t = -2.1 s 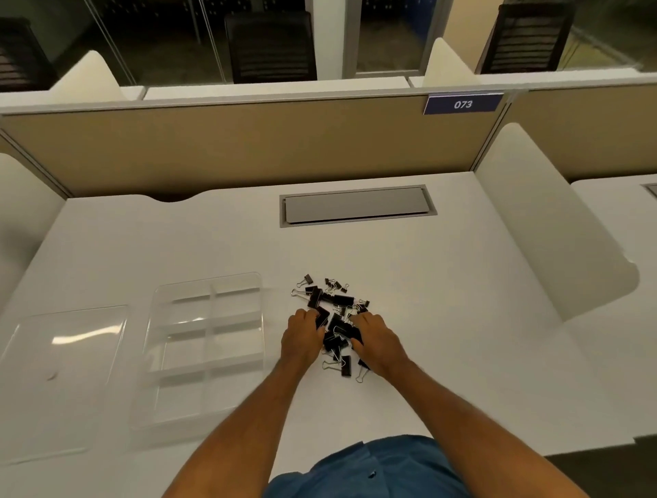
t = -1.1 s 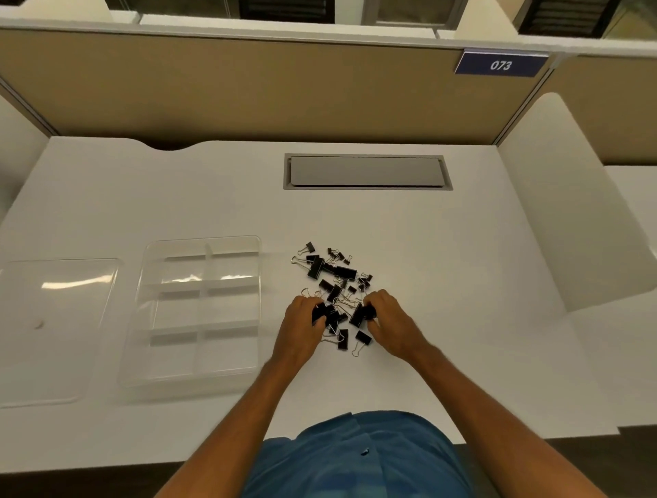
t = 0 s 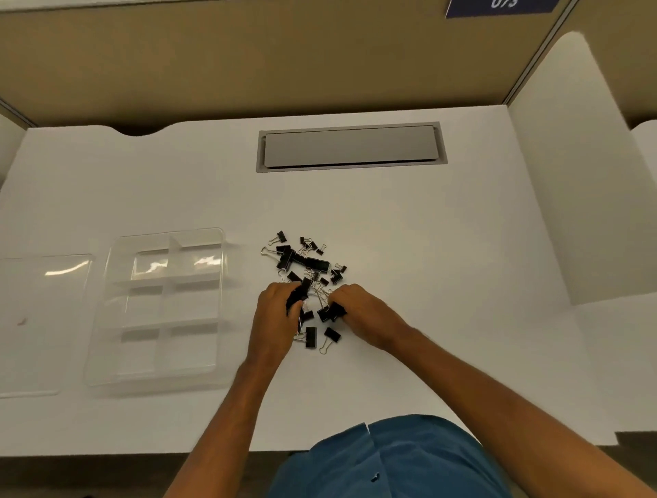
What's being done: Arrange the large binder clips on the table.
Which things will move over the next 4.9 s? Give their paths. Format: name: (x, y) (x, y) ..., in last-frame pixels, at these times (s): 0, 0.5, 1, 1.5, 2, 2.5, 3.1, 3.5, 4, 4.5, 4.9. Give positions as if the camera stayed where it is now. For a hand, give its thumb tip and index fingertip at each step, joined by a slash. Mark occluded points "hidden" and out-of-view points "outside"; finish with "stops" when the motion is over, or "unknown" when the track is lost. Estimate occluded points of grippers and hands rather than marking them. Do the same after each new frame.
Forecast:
large black binder clip: (297, 295) (376, 242) (384, 242) (383, 242) (385, 242) (386, 242) (379, 242) stops
large black binder clip: (326, 313) (404, 245) stops
large black binder clip: (337, 309) (418, 242) (411, 239) (428, 239) stops
large black binder clip: (285, 260) (285, 260) (285, 260) (285, 260) (285, 260) (285, 260) (286, 257) (287, 256) (282, 263) (313, 256) (345, 250)
large black binder clip: (317, 265) (317, 265) (317, 265) (317, 265) (317, 265) (317, 265) (317, 265) (311, 265) (320, 272) (355, 286) (397, 285)
small black binder clip: hidden hidden hidden hidden hidden hidden hidden hidden hidden (341, 274) (379, 317)
left hand: (300, 300)/(301, 282) (374, 248)/(380, 238) (382, 247)/(385, 235) (388, 249)/(387, 235) (388, 248)/(388, 235) (390, 249)/(389, 235) (311, 261)/(310, 251) (291, 262)/(282, 249) (281, 270)/(279, 253) (309, 262)/(313, 245) (343, 256)/(348, 241)
right hand: (346, 312)/(336, 306) (421, 250)/(411, 241) (408, 245)/(404, 236) (428, 250)/(426, 233) (423, 249)/(420, 236) (423, 248)/(422, 232) (374, 269)/(367, 261) (327, 270)/(309, 261) (337, 276)/(311, 261) (357, 299)/(344, 273) (393, 297)/(399, 274)

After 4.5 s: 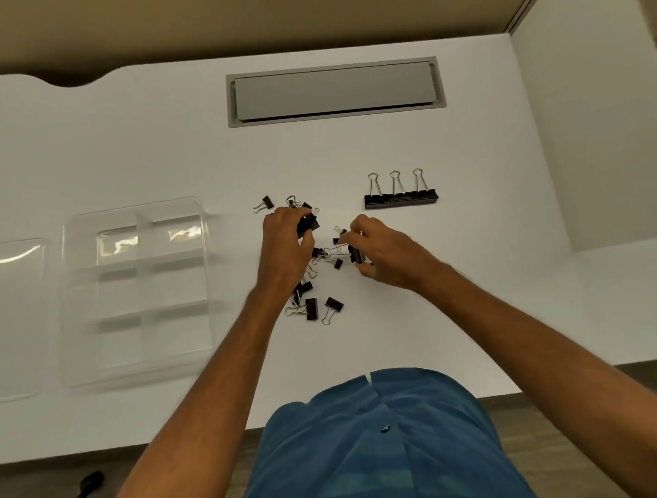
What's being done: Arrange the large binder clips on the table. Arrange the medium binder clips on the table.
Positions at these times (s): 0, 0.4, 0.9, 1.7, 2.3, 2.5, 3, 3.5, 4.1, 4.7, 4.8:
large black binder clip: (307, 223) (341, 213) (352, 200) (358, 203) stops
large black binder clip: (355, 252) (400, 248) (464, 192) (447, 195) (449, 194) (449, 194) (455, 192) stops
medium black binder clip: (311, 309) (311, 309) (311, 309) (311, 309) (311, 309) (311, 309) (311, 309) (311, 309) (307, 311) (284, 333) (282, 333)
medium black binder clip: hidden hidden hidden hidden hidden hidden hidden hidden (290, 292) (266, 300) (266, 300)
small black binder clip: (340, 240) (383, 283) (383, 283) (383, 283) (383, 283) (383, 283) (383, 283) (375, 292) (342, 301) hidden hidden
left hand: (304, 231)/(307, 210) (340, 220)/(344, 203) (350, 204)/(358, 194) (366, 206)/(364, 191) (370, 207)/(369, 193) (371, 207)/(370, 193) (354, 218)/(350, 203) (309, 315)/(306, 298) (308, 324)/(299, 300) (272, 351)/(283, 327) (275, 352)/(282, 327)
right hand: (360, 266)/(344, 239) (398, 262)/(402, 236) (454, 194)/(469, 186) (443, 205)/(444, 185) (443, 200)/(442, 184) (444, 200)/(442, 184) (442, 221)/(447, 204) (373, 305)/(366, 287) (329, 297)/(323, 282) (290, 305)/(265, 286) (284, 304)/(262, 287)

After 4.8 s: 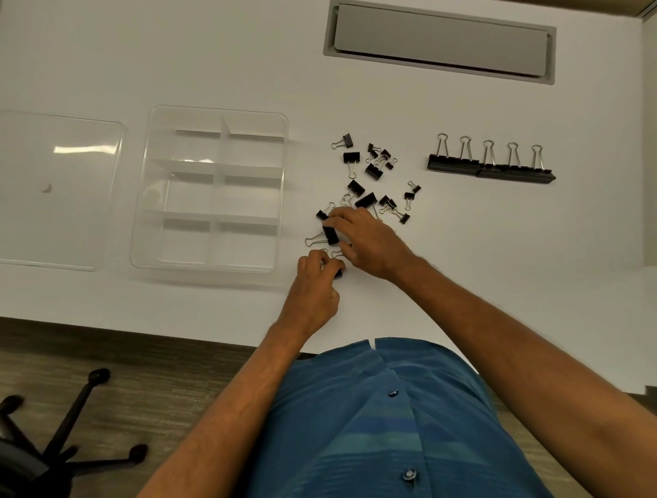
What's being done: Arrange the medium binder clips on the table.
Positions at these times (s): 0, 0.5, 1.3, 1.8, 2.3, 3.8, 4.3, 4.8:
medium black binder clip: (338, 271) (339, 268) (464, 211) (473, 208) stops
medium black binder clip: (331, 235) (360, 222) (500, 216) (493, 210) stops
medium black binder clip: (350, 220) (350, 220) (350, 220) (350, 220) (350, 220) (359, 217) (352, 220) (394, 208)
medium black binder clip: (366, 201) (366, 201) (366, 201) (366, 201) (366, 201) (364, 199) (374, 204) (432, 208)
left hand: (328, 287)/(339, 264) (335, 274)/(342, 259) (463, 215)/(473, 199) (474, 212)/(479, 196) (475, 213)/(481, 201) (348, 226)/(352, 212) (343, 238)/(351, 211) (387, 215)/(397, 194)
right hand: (347, 244)/(329, 221) (370, 237)/(361, 212) (488, 225)/(505, 211) (491, 216)/(502, 206) (489, 215)/(502, 204) (375, 210)/(362, 196) (375, 212)/(370, 200) (433, 213)/(431, 200)

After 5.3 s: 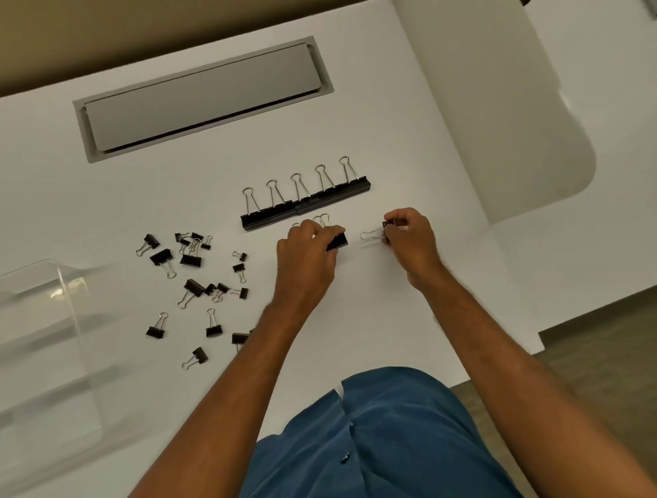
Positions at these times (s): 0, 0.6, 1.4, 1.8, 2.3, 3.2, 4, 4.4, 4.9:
medium black binder clip: (337, 240) (348, 230) stops
medium black binder clip: (389, 231) (384, 223) (365, 223) stops
smaller black binder clip: (240, 338) (240, 338) (240, 338) (240, 338) (240, 338) hidden (238, 342) (239, 334) (237, 301)
left hand: (331, 248)/(338, 227) (340, 233)/(347, 220) (319, 252)/(309, 232) (318, 248)/(310, 233) (317, 246)/(310, 233) (233, 331)/(232, 318) (217, 340)/(212, 324) (192, 343)/(189, 332) (202, 296)/(184, 279)
right hand: (392, 229)/(385, 218) (377, 236)/(389, 217) (365, 233)/(358, 214) (360, 234)/(354, 217) (358, 234)/(353, 219) (312, 284)/(304, 265) (259, 346)/(229, 333) (246, 342)/(230, 328) (232, 314)/(231, 295)

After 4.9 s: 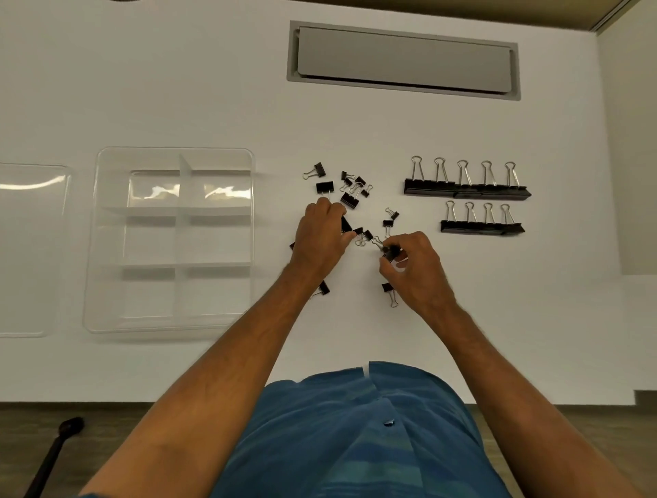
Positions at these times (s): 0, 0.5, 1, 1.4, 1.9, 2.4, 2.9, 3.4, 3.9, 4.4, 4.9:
smaller black binder clip: (345, 224) (357, 232) (404, 251) (438, 264) (431, 260) (436, 260) (451, 263) stops
smaller black binder clip: (391, 252) (412, 255) (492, 273) (476, 265) (458, 259) (455, 259) (470, 263) stops
left hand: (353, 235)/(340, 215) (350, 244)/(365, 224) (430, 274)/(457, 266) (428, 271)/(442, 249) (433, 266)/(433, 257) (438, 265)/(437, 255) (455, 268)/(451, 258) (456, 269)/(453, 257) (417, 251)/(417, 240) (332, 192)/(325, 178) (329, 191)/(321, 182)
right hand: (381, 261)/(386, 244) (406, 261)/(414, 243) (481, 274)/(496, 264) (460, 271)/(476, 256) (457, 265)/(457, 253) (454, 267)/(455, 255) (468, 270)/(471, 258) (469, 271)/(473, 259) (463, 261)/(466, 249) (361, 211)/(359, 193) (348, 208)/(345, 194)

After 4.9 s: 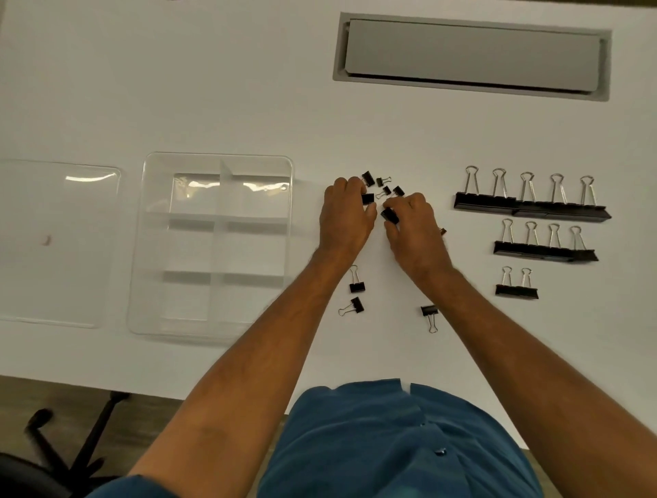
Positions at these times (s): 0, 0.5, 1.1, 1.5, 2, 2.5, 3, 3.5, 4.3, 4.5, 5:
smaller black binder clip: (505, 291) (505, 291) (505, 291) (505, 291) (505, 291) (509, 291) (512, 291) (513, 292) (516, 293) (517, 294) (521, 299)
smaller black binder clip: (368, 198) (364, 203) (454, 268) (558, 294) (579, 311) (577, 309) (564, 301) (548, 296) (548, 294) (548, 295) hidden
smaller black binder clip: (390, 216) (419, 241) (557, 300) (605, 323) (609, 319) (606, 319) (596, 308) (579, 301) (577, 300) (579, 302) (597, 310)
left hand: (371, 203)/(363, 193) (361, 205)/(364, 198) (456, 267)/(449, 262) (581, 306)/(580, 304) (590, 315)/(591, 314) (569, 309)/(571, 290) (519, 302)/(517, 281) (520, 298)/(515, 282) (519, 297)/(515, 282) (520, 302)/(517, 277) (446, 310)/(449, 296)
right hand: (391, 222)/(388, 207) (418, 248)/(416, 230) (549, 306)/(555, 287) (595, 327)/(599, 309) (604, 328)/(599, 307) (583, 325)/(591, 301) (574, 310)/(574, 295) (559, 302)/(556, 290) (557, 300)/(558, 287) (556, 305)/(564, 285) (529, 318)/(529, 299)

